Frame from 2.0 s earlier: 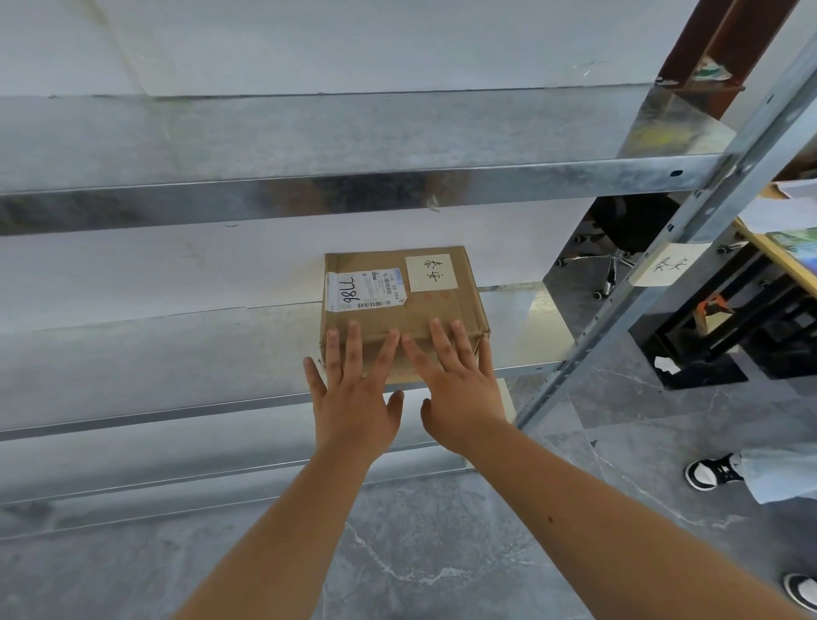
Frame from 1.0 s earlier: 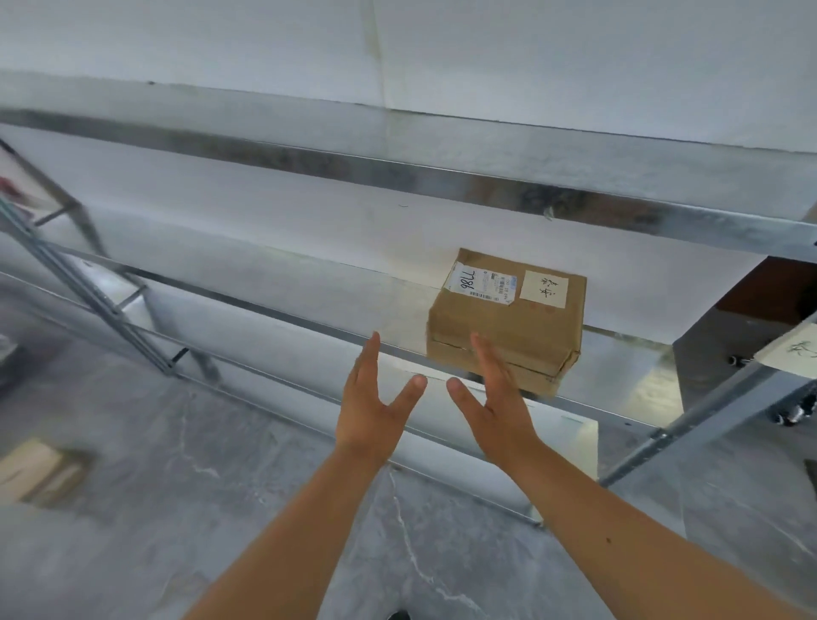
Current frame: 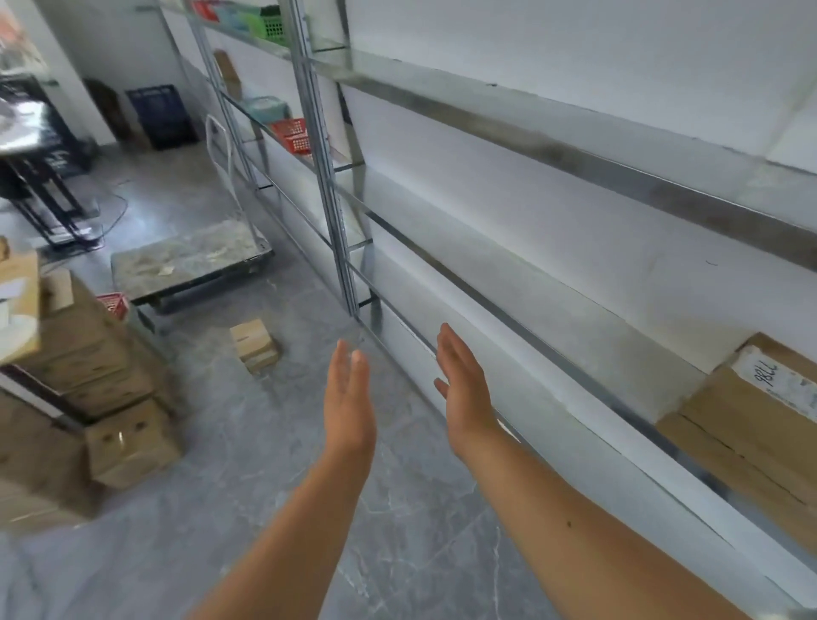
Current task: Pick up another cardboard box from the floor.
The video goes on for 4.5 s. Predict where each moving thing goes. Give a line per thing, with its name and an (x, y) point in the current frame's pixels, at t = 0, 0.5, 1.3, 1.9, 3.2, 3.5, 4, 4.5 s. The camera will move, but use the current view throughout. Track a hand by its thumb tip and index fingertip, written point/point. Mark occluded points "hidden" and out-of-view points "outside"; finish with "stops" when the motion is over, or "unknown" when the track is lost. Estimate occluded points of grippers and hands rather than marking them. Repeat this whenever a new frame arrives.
left hand: (354, 351)/(339, 336) (221, 345)/(214, 331) (227, 287)/(219, 287) (212, 245)/(207, 244) (166, 199)/(164, 205) (173, 214)/(172, 221) (193, 261)/(195, 273) (217, 304)/(220, 301)
right hand: (440, 339)/(443, 319) (278, 330)/(295, 313) (259, 263)/(261, 257) (248, 233)/(241, 228) (198, 178)/(200, 188) (206, 191)/(211, 202) (222, 246)/(231, 254) (249, 291)/(252, 294)

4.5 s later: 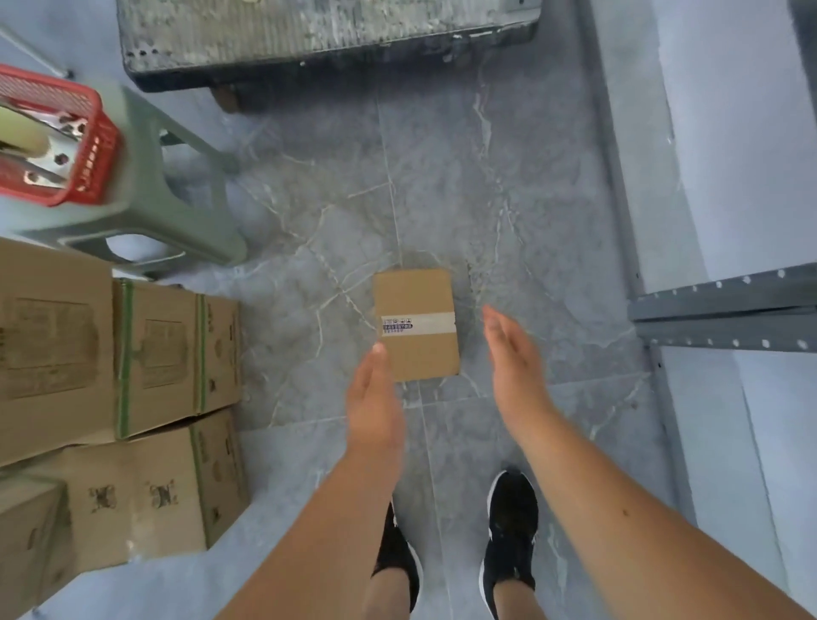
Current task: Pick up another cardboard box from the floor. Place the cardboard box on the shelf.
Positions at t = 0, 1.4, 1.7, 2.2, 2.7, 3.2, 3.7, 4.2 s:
taped cardboard box with 济南 note: (416, 325) (412, 329) (407, 311) (390, 215) hidden hidden hidden hidden
left hand: (377, 350)/(388, 342) (380, 322)/(376, 329) (373, 309)/(368, 318) (317, 193)/(328, 219) unknown
right hand: (489, 319)/(484, 304) (429, 314)/(454, 304) (426, 293)/(453, 282) (422, 180)/(455, 162) unknown

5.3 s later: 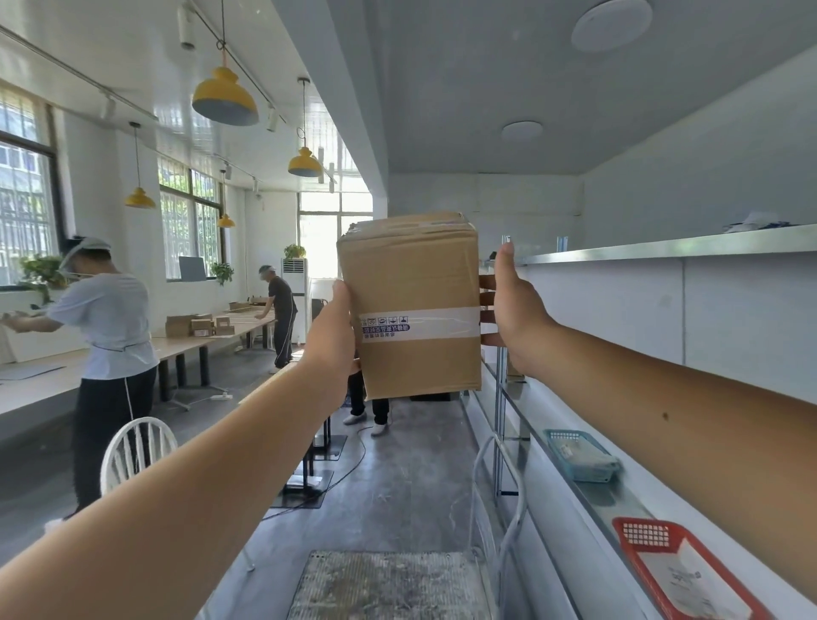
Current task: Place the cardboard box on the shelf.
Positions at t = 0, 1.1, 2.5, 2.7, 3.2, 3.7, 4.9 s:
taped cardboard box with 济南 note: (412, 308) (415, 316) (408, 344) (406, 349) (400, 346) (406, 346) (413, 354)
left hand: (338, 280)/(359, 293) (352, 312)/(370, 319) (337, 319)/(357, 319) (344, 320)/(356, 316) (349, 323)/(356, 315) (353, 321)/(356, 321) (322, 336)/(339, 348)
right hand: (515, 236)/(475, 279) (490, 260)/(456, 301) (449, 329)/(452, 316) (444, 343)/(447, 327) (430, 335)/(440, 311) (423, 353)/(438, 352) (446, 377)/(456, 357)

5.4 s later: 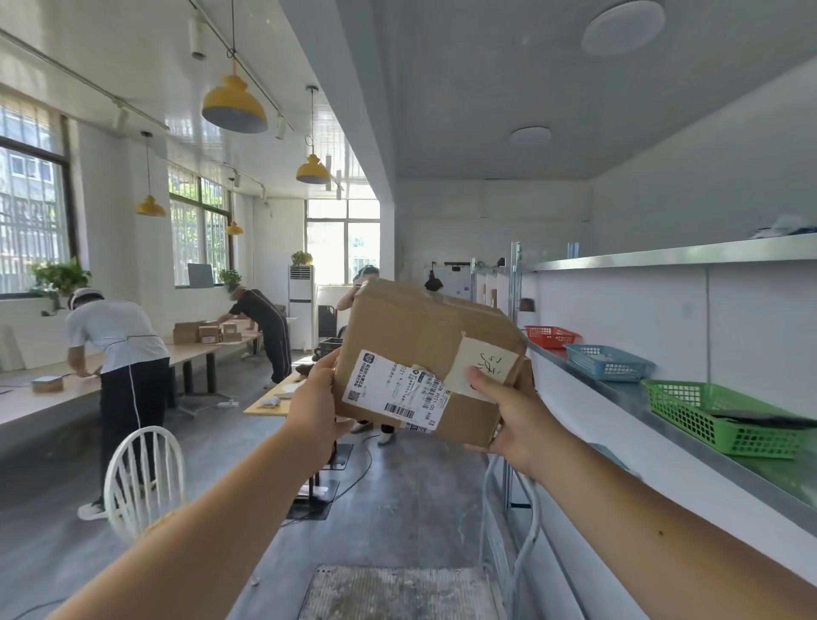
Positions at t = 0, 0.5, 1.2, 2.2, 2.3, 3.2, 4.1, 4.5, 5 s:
taped cardboard box with 济南 note: (429, 363) (406, 359) (407, 362) (420, 376) (420, 378) (431, 390) (467, 430) (494, 427) (565, 470)
left hand: (332, 381)/(349, 356) (309, 352)/(348, 367) (276, 354)/(325, 354) (335, 392)/(370, 387) (341, 392)/(379, 389) (366, 377)/(384, 375) (404, 394)/(414, 399) (429, 417)/(433, 392) (494, 458)/(501, 433)
right hand: (461, 372)/(476, 357) (442, 396)/(462, 358) (457, 372)/(461, 360) (476, 362)/(456, 349) (485, 360)/(458, 358) (503, 374)/(458, 387) (531, 387)/(487, 402) (574, 408)/(522, 406) (657, 463)/(594, 459)

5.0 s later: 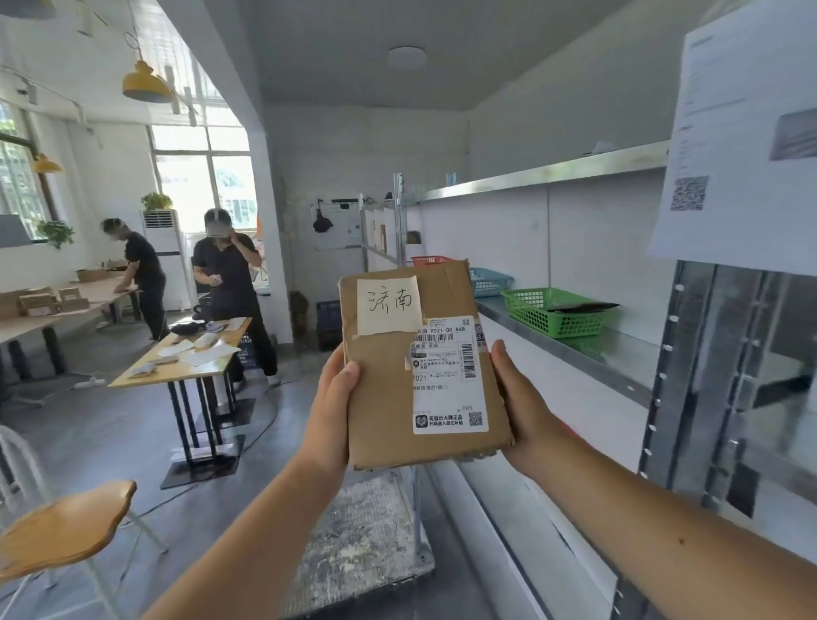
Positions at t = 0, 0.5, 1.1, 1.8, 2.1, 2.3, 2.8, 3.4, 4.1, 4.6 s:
taped cardboard box with 济南 note: (424, 364) (528, 385) outside hidden hidden hidden hidden hidden hidden hidden
left hand: (361, 365)/(370, 344) (456, 365)/(466, 345) (697, 450)/(721, 427) unknown
right hand: (489, 344)/(449, 352) (628, 386)/(566, 383) outside unknown

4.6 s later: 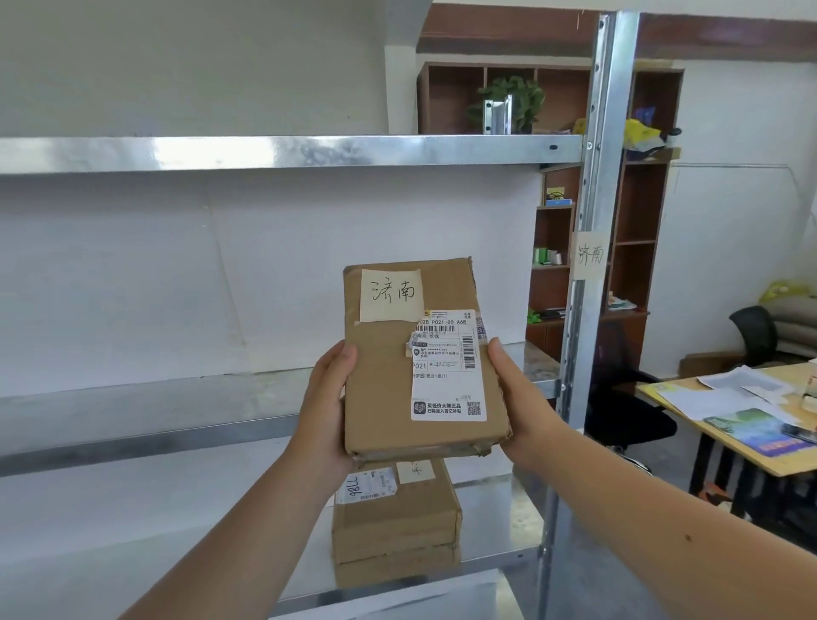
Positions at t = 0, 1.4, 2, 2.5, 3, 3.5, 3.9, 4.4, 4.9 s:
taped cardboard box with 济南 note: (423, 362) (441, 397) (495, 387) (517, 381) (485, 390) (450, 378) (424, 373) (405, 360) (396, 349)
left hand: (360, 343)/(364, 347) (374, 376)/(406, 382) (435, 387)/(447, 382) (456, 387)/(464, 377) (431, 377)/(443, 385) (359, 366)/(383, 373) (353, 370)/(348, 386) (371, 367)/(321, 370) (343, 388)/(327, 367)
right hand: (486, 342)/(454, 351) (508, 358)/(469, 379) (559, 365)/(523, 377) (577, 361)/(546, 372) (545, 367)/(517, 379) (506, 370)/(488, 367) (453, 412)/(470, 396) (457, 376)/(467, 376) (446, 373)/(455, 350)

